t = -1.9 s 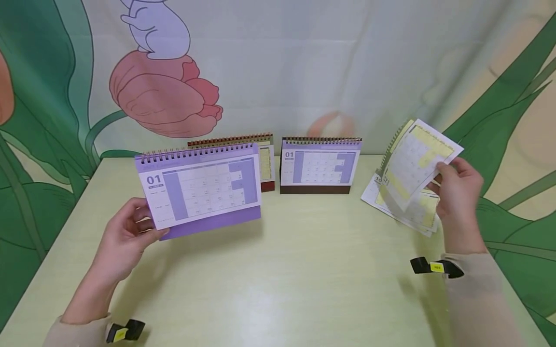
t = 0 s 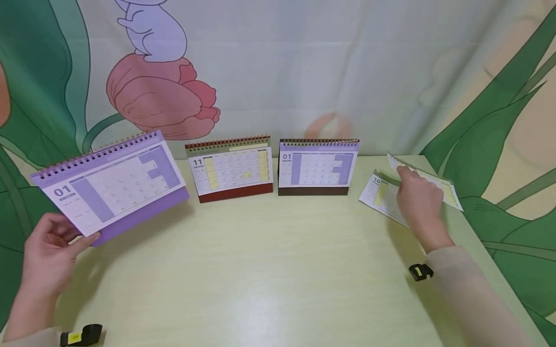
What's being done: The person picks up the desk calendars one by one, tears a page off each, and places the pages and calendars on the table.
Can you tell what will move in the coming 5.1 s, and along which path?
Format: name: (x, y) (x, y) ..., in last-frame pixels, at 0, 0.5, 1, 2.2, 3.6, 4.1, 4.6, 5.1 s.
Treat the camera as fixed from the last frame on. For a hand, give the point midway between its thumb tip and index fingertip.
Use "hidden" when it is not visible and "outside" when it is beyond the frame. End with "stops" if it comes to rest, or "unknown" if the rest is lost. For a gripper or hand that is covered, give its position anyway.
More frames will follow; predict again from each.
purple desk calendar with purple base: (115, 189) (115, 186) (117, 183) (120, 180) (130, 185) (128, 187) (131, 190) hidden
loose yellow and white calendar page: (427, 178) (419, 182) (415, 186) (412, 195) (407, 199) (408, 200) (408, 199) hidden
left hand: (106, 222) (106, 218) (109, 215) (112, 213) (116, 214) stops
right hand: (382, 174) (373, 180) (369, 183) (366, 193) (363, 201) stops

